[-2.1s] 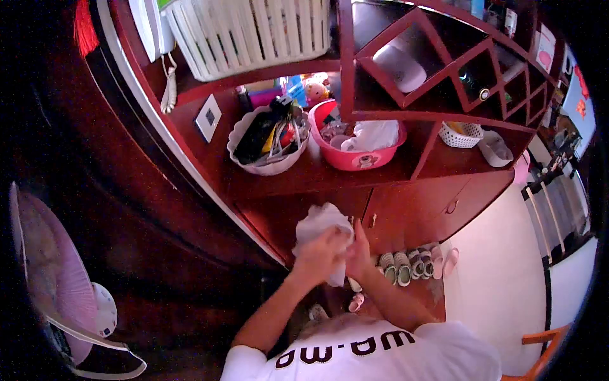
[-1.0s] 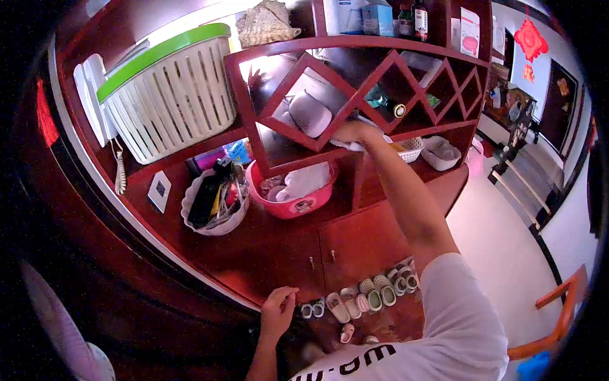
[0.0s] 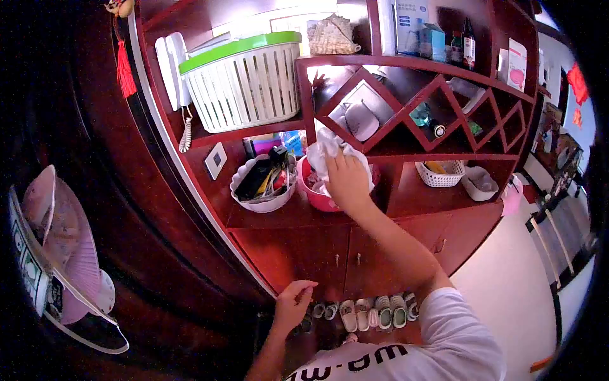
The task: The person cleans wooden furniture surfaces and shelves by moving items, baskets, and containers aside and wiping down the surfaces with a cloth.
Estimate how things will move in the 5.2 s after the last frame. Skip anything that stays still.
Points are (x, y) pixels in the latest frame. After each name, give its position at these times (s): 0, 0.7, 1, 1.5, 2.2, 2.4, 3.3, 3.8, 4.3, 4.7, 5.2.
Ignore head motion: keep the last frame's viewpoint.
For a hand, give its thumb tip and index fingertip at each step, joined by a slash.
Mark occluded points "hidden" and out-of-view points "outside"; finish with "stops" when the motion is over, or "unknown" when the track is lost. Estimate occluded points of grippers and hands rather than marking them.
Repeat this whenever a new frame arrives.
white wiping cloth: (329, 154) (325, 169) (333, 176) (425, 171) (459, 163) (435, 161) (449, 159) (475, 161) (487, 160) (473, 161) (479, 165)
left hand: (313, 288)/(317, 283) (323, 292)/(329, 288) (330, 296)/(336, 290) (331, 287)/(337, 284) (394, 273)/(397, 268) (435, 269)/(438, 264) (419, 284)/(423, 279) (432, 286)/(434, 281) (468, 276)/(469, 271) (479, 273)/(481, 268) (471, 277)/(473, 274)
right hand: (329, 177)/(330, 152) (328, 162)/(327, 153) (336, 183)/(326, 165) (411, 180)/(414, 169) (455, 173)/(460, 157) (435, 164)/(433, 146) (450, 167)/(448, 150) (475, 165)/(480, 156) (488, 161)/(488, 155) (477, 168)/(472, 157) (480, 165)/(480, 154)

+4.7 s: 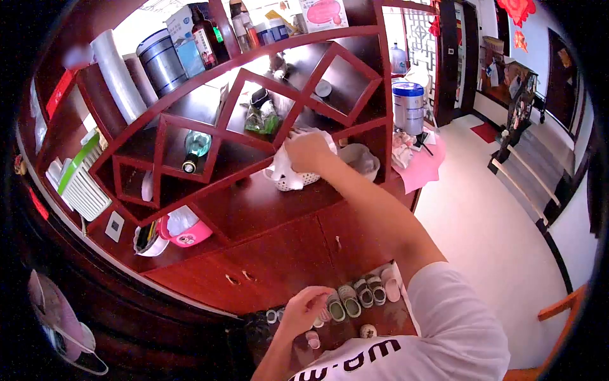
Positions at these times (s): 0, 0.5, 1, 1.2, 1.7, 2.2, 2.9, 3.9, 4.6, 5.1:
white wiping cloth: (295, 157) (296, 163) (410, 133) (361, 127) (357, 135) (362, 131) (352, 102) (333, 116) (342, 115) (388, 109)
right hand: (301, 165)/(296, 152) (299, 162)/(294, 149) (396, 144)/(399, 126) (370, 138)/(363, 119) (364, 143)/(363, 133) (365, 123)/(364, 118) (356, 104)/(346, 89) (343, 117)/(338, 109) (352, 114)/(343, 97) (380, 99)/(384, 83)

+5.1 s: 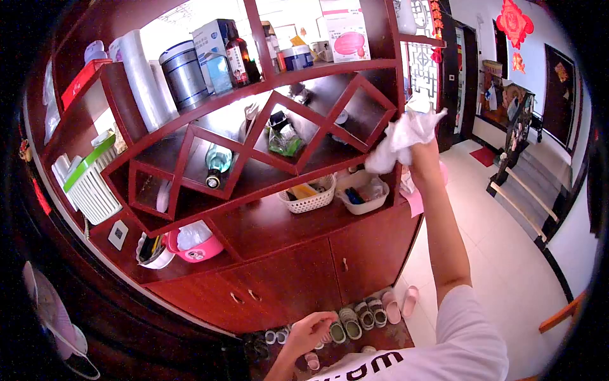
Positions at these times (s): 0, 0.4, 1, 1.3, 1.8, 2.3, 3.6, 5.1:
white wiping cloth: (404, 138) (335, 106) (311, 118) (292, 114) (305, 133) (292, 201) (203, 166) (134, 201)
left hand: (329, 323)/(333, 316) (324, 324)/(328, 319) (316, 328)/(321, 322) (317, 327)/(320, 321) (317, 331)/(321, 325) (310, 336)/(312, 328) (305, 341)/(310, 333) (258, 359)/(262, 352)
right hand: (398, 129)/(401, 115) (340, 96)/(335, 90) (322, 114)/(312, 98) (294, 118)/(284, 95) (319, 157)/(302, 135) (303, 198)/(293, 172) (215, 173)/(190, 150) (137, 200)/(124, 187)

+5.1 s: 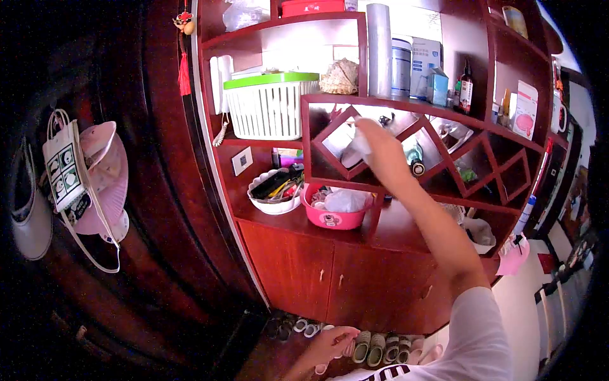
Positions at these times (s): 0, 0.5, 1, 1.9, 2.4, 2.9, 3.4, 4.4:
white wiping cloth: (358, 143) (316, 144) (376, 102) (499, 121) (522, 141) (545, 142) (496, 133) (323, 101)
left hand: (352, 337)/(356, 332) (339, 341)/(343, 334) (358, 334)/(363, 327) (407, 329)/(411, 322) (422, 327)/(426, 322) (414, 330)/(418, 324) (414, 330)/(418, 324) (318, 331)/(324, 324)
right hand: (362, 144)/(356, 125) (315, 142)/(318, 143) (372, 104)/(370, 87) (493, 137)/(495, 121) (521, 149)/(522, 136) (547, 144)/(542, 140) (498, 143)/(498, 127) (324, 106)/(317, 91)

